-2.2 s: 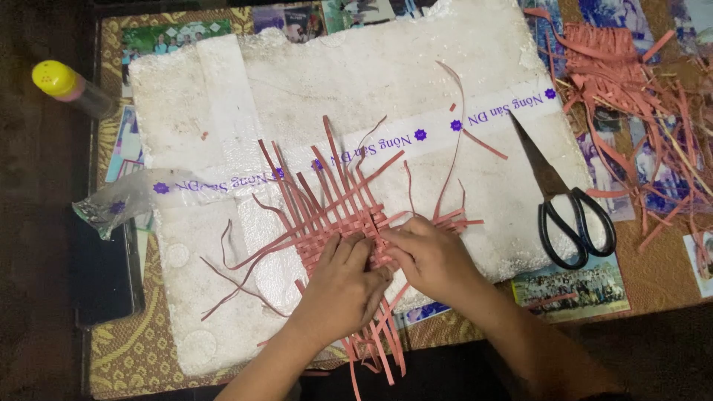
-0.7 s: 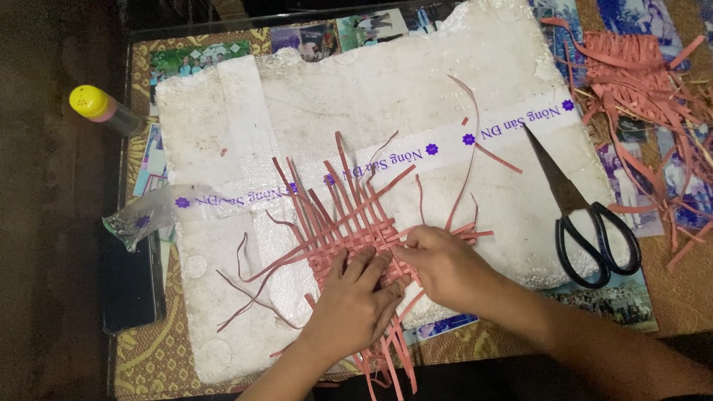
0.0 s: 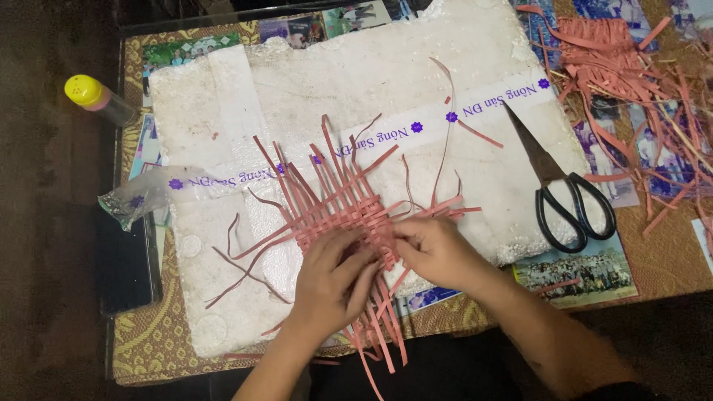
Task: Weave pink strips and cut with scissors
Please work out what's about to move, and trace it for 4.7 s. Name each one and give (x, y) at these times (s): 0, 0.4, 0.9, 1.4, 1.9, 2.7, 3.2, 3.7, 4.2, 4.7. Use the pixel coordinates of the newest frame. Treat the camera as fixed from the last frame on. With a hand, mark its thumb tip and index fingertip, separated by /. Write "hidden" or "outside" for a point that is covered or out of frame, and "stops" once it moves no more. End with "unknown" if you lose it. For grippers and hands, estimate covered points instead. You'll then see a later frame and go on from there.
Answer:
pink woven mat with long loose strip ends: (348, 244) (341, 243) (348, 223) (338, 196) (325, 217) (340, 254) (343, 246) (350, 247) (326, 245) (341, 247)
left hand: (377, 264)/(375, 247) (408, 385)/(419, 353) (388, 385)/(390, 367) (300, 380)/(302, 346) (263, 253)/(242, 202) (318, 188)/(300, 155) (343, 211)/(332, 197) (357, 215)/(357, 201) (332, 204)/(330, 201) (342, 204)/(341, 202)
right hand: (393, 245)/(382, 249) (401, 271)/(396, 266) (421, 223)/(419, 220) (396, 152)/(391, 153) (372, 167)/(364, 166) (383, 213)/(379, 212) (363, 204)/(357, 203) (365, 200)/(351, 195) (365, 203)/(362, 209) (373, 196)/(373, 203)

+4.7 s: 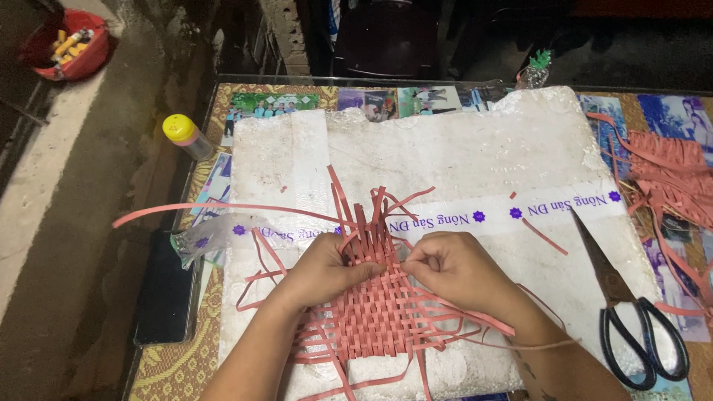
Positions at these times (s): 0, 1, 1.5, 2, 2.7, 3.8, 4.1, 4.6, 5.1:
pink woven mat with long loose strip ends: (373, 310) (376, 319) stops
left hand: (382, 269)/(380, 266) (366, 282)/(370, 283) (379, 286)/(380, 284) (377, 287)/(380, 284) (381, 289)/(386, 284) (395, 281)/(392, 274) (395, 280)/(387, 275) (385, 285)/(379, 279) (387, 279)/(377, 284)
right hand: (411, 266)/(410, 272) (419, 273)/(413, 273) (426, 283)/(424, 288) (417, 283)/(418, 289) (412, 286)/(421, 291) (413, 277)/(426, 287) (417, 274)/(422, 284) (411, 280)/(412, 288) (411, 281)/(408, 280)

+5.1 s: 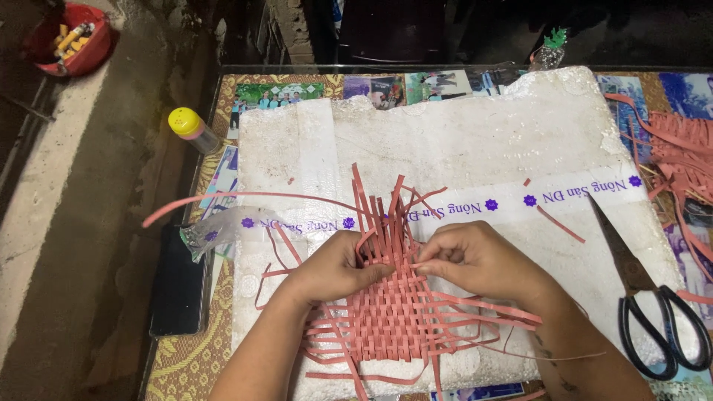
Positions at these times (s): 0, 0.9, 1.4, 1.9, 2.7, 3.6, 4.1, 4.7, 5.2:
pink woven mat with long loose strip ends: (388, 311) (390, 310) (387, 307) (391, 306) (402, 308) (408, 309) (414, 313) stops
left hand: (395, 269)/(385, 275) (390, 279)/(386, 283) (384, 264)/(386, 267) (391, 281)/(391, 286) (394, 273)/(391, 262) (405, 271)/(395, 282) (411, 272)/(399, 282) (421, 269)/(407, 279) (419, 270)/(405, 283)
right hand: (420, 271)/(417, 270) (419, 265)/(417, 270) (415, 268)/(411, 259) (431, 267)/(424, 271) (430, 264)/(432, 271) (439, 260)/(440, 263) (437, 250)/(452, 274) (445, 270)/(446, 276) (454, 265)/(447, 270)

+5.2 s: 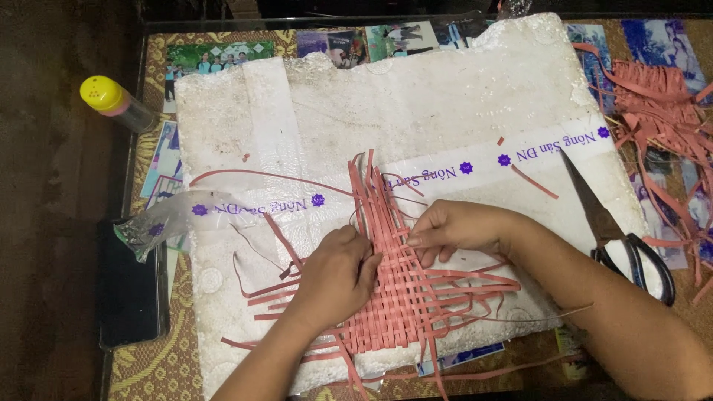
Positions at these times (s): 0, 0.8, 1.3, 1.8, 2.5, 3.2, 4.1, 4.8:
left hand: (377, 257)/(363, 271) (375, 255)/(360, 276) (372, 263)/(356, 279) (379, 255)/(364, 272) (374, 260)/(359, 278) (370, 263)/(354, 277) (376, 261)/(359, 278) (359, 266)/(363, 273)
right hand: (413, 246)/(407, 251) (411, 248)/(406, 251) (406, 244)/(410, 254) (405, 251)/(407, 254) (411, 250)/(406, 251) (410, 244)/(405, 251) (413, 267)/(411, 269) (460, 288)/(445, 283)

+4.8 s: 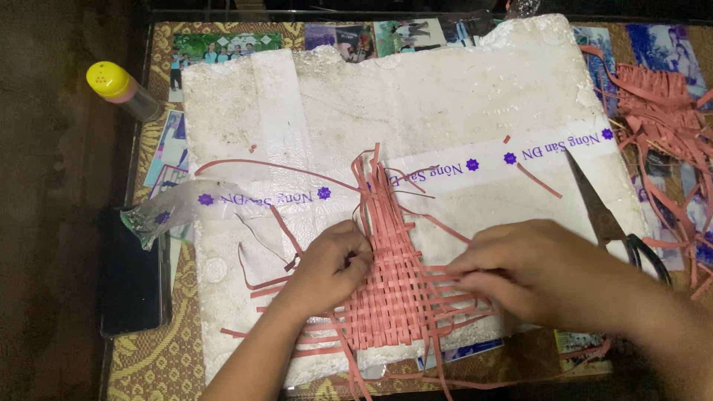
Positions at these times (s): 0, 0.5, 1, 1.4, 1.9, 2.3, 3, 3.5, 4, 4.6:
pink woven mat with long loose strip ends: (384, 299) (381, 298) (380, 297) (380, 292) (381, 286) (390, 291) (396, 294) (395, 293) (394, 295) (399, 299)
left hand: (361, 263)/(364, 269) (367, 246)/(370, 263) (360, 238)/(353, 235) (371, 246)/(352, 206) (385, 243)/(377, 248) (390, 255)/(389, 251) (394, 252)/(398, 250) (390, 253)/(395, 248) (395, 254)/(398, 248) (401, 256)/(404, 255)
right hand: (462, 285)/(447, 281) (392, 243)/(372, 246) (391, 249)/(387, 258) (393, 251)/(390, 260) (401, 243)/(398, 252) (402, 269)/(401, 273) (429, 265)/(419, 268) (420, 261)/(411, 254) (420, 260)/(420, 264) (420, 258)/(424, 264)

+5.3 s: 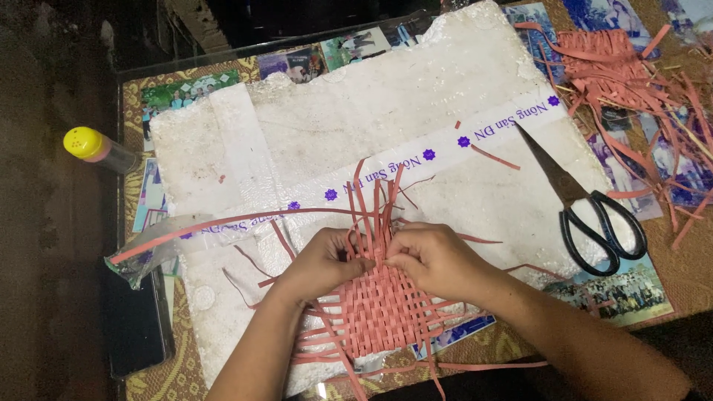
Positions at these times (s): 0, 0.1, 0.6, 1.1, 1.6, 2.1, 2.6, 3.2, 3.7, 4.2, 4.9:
left hand: (374, 267)/(374, 263) (370, 267)/(370, 263) (373, 264)/(375, 260) (377, 269)/(377, 262) (375, 272)/(374, 268) (378, 267)/(371, 265) (376, 272)/(373, 270) (383, 268)/(378, 269) (392, 270)/(377, 270) (386, 270)/(375, 269) (368, 270)/(374, 268)
right hand: (393, 256)/(392, 261) (395, 258)/(391, 263) (400, 264)/(401, 268) (398, 258)/(400, 268) (398, 259)/(398, 268) (397, 262)/(397, 273) (397, 263)/(404, 274) (407, 265)/(414, 277) (405, 267)/(411, 279) (401, 270)/(400, 272) (392, 266)/(400, 275)

